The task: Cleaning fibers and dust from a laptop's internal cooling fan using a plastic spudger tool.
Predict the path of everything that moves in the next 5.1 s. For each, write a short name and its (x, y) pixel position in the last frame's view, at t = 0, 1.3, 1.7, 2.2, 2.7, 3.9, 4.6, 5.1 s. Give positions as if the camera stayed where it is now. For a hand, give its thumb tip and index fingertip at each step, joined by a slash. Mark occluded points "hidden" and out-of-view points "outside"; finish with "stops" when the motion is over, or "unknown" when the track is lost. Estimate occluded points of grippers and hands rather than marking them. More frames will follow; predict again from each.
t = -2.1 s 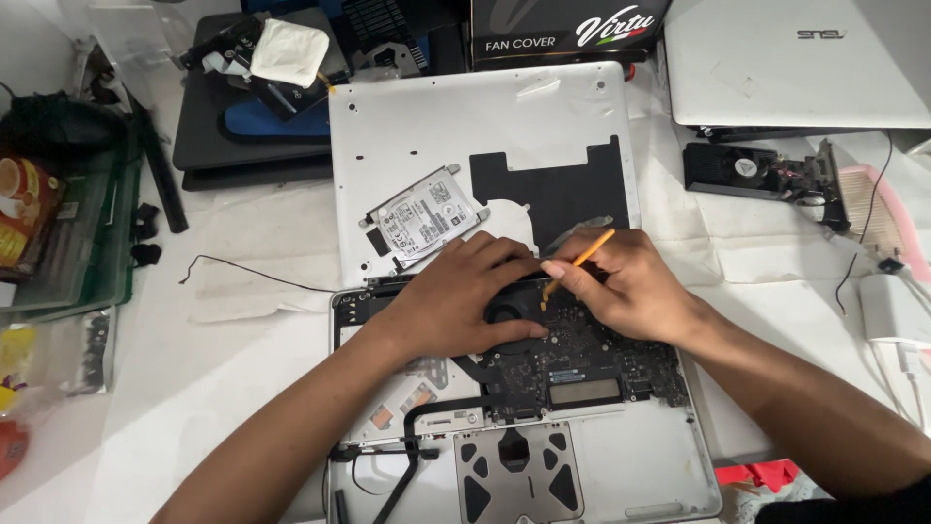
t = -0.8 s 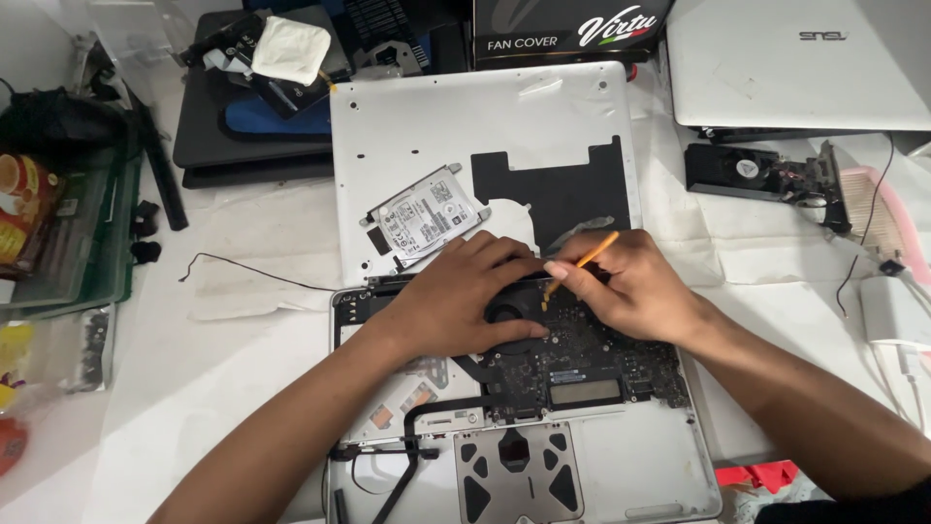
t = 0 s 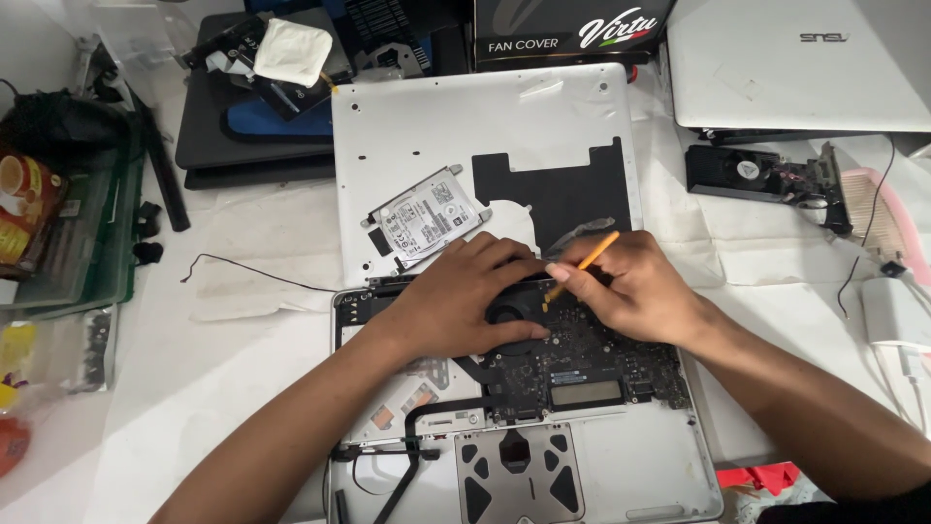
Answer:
left hand: (543, 338)/(540, 276) (539, 305)/(550, 233) (599, 480)/(632, 364) (655, 399)/(666, 373) (716, 454)/(699, 509) (517, 269)/(496, 272) (526, 287)/(525, 272) (525, 288)/(531, 269)

